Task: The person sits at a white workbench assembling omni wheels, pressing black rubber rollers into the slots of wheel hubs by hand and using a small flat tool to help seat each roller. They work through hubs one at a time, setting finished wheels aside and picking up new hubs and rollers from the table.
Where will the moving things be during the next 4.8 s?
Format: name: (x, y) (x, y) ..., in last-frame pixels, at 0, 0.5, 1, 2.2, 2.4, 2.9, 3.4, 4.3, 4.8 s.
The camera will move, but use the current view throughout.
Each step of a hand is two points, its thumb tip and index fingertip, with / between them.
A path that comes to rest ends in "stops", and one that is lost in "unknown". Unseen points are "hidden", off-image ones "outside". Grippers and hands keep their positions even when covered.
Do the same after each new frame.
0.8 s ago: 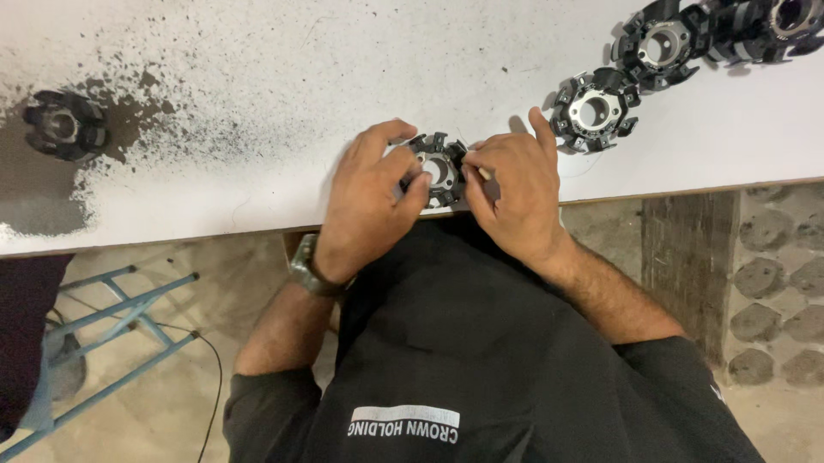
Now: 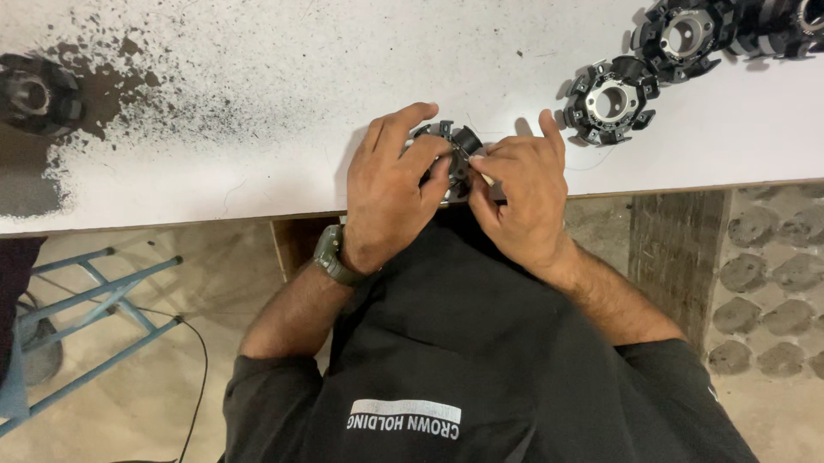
black wheel hub with silver center: (445, 161) (446, 160) (447, 161) (453, 166) (454, 169) (457, 170) (458, 170) (549, 140) (583, 107)
black wheel hub with silver center: (36, 95) (36, 95) (36, 95) (36, 95) (36, 95) (36, 95) (36, 95) (67, 87) (300, 110)
small flat tool with pale handle: (484, 175) (484, 176) (484, 180) (490, 159) (488, 182) (488, 183) (487, 184) (578, 137) (612, 109)
left hand: (442, 162)/(440, 149) (450, 160)/(442, 158) (445, 161)/(441, 157) (442, 165)/(444, 145) (441, 160)/(438, 144) (445, 162)/(436, 147) (436, 167)/(436, 143) (121, 86)/(34, 49) (355, 159)/(252, 24)
right hand: (476, 171)/(477, 160) (472, 172)/(478, 161) (472, 174)/(475, 165) (480, 157)/(485, 147) (475, 179)/(479, 171) (474, 179)/(481, 170) (478, 182)/(481, 174) (568, 138)/(581, 133) (596, 109)/(612, 101)

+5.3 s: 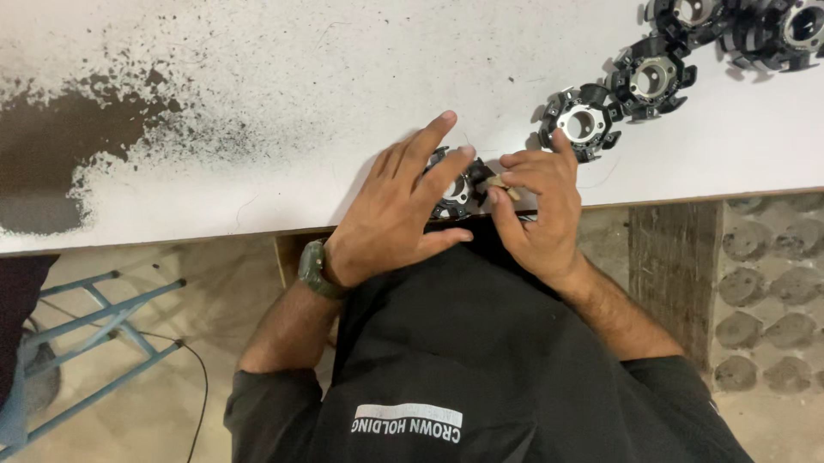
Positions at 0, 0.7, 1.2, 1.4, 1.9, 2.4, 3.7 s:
small flat tool with pale handle: (506, 189) (495, 206) (493, 203) (497, 208) (493, 203) (500, 190) (495, 205)
left hand: (465, 237)/(465, 152) (454, 191)/(453, 177) (459, 188)/(452, 184) (458, 187)/(453, 181) (456, 187)/(449, 180) (445, 176)/(445, 163) (442, 186)/(446, 168)
right hand: (498, 188)/(507, 179) (485, 198)/(488, 192) (485, 199)/(485, 189) (486, 200)/(489, 194) (488, 197)/(488, 191) (490, 186)/(495, 176) (485, 200)/(488, 194)

